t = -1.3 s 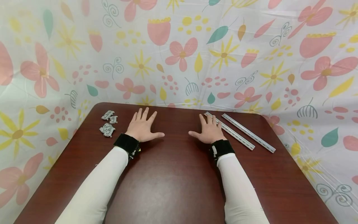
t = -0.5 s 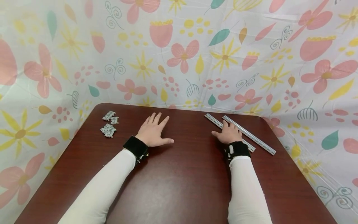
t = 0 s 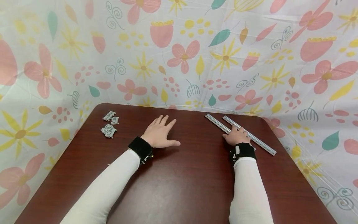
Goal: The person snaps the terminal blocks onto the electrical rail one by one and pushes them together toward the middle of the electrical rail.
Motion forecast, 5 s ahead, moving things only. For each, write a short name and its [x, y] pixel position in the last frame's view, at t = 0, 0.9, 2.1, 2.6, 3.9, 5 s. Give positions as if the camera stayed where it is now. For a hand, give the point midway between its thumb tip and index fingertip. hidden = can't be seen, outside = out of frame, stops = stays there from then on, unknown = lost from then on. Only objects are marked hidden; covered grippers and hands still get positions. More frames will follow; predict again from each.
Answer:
slotted silver electrical rail: [229, 132] [229, 132] [229, 132] [222, 132] [182, 133] [173, 138]
left hand: [182, 131] [202, 138] [207, 138] [204, 137] [175, 131] [161, 138]
right hand: [234, 130] [242, 134] [242, 135] [233, 135] [197, 135] [188, 139]

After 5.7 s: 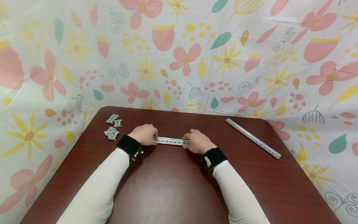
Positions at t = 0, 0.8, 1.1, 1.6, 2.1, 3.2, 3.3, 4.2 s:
left hand: [161, 141] [161, 142] [158, 137] [136, 131] [124, 133] [123, 134] stops

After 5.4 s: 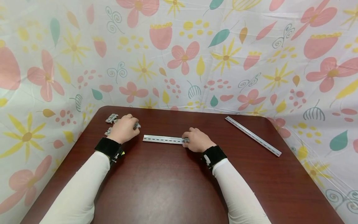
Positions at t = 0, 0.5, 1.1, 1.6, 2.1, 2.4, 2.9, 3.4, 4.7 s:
gray terminal block: [136, 126] [147, 129] [157, 132] [165, 136] [167, 138] [167, 139] [167, 139] [168, 136] [170, 128]
left hand: [142, 126] [154, 128] [163, 132] [171, 136] [174, 138] [174, 139] [174, 139] [173, 136] [171, 135]
right hand: [188, 142] [188, 142] [187, 142] [177, 140] [177, 142] [177, 144] [176, 144] [179, 141] [179, 133]

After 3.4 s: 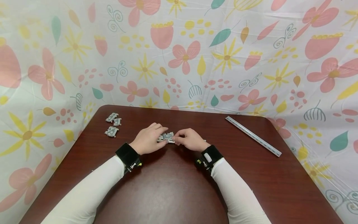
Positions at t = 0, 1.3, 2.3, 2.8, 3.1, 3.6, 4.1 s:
gray terminal block: [168, 136] [170, 128] [171, 132] [172, 133] [172, 133] [174, 133] [171, 135]
right hand: [179, 141] [180, 133] stops

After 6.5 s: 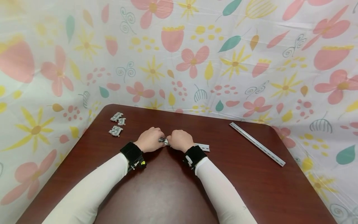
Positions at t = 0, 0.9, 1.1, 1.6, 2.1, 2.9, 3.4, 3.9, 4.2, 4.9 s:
left hand: [170, 145] [170, 144] [170, 144] [171, 144] [171, 144] [171, 144] [171, 144] [163, 135] [149, 126] [128, 126]

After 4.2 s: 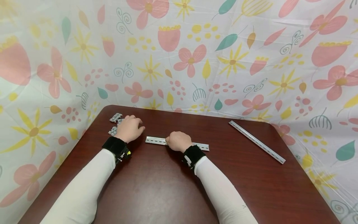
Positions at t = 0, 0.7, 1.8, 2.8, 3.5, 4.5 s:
gray terminal block: [114, 130] hidden hidden hidden hidden [145, 132]
left hand: [148, 126] [127, 127] [126, 132] [123, 128] [133, 125] [153, 125]

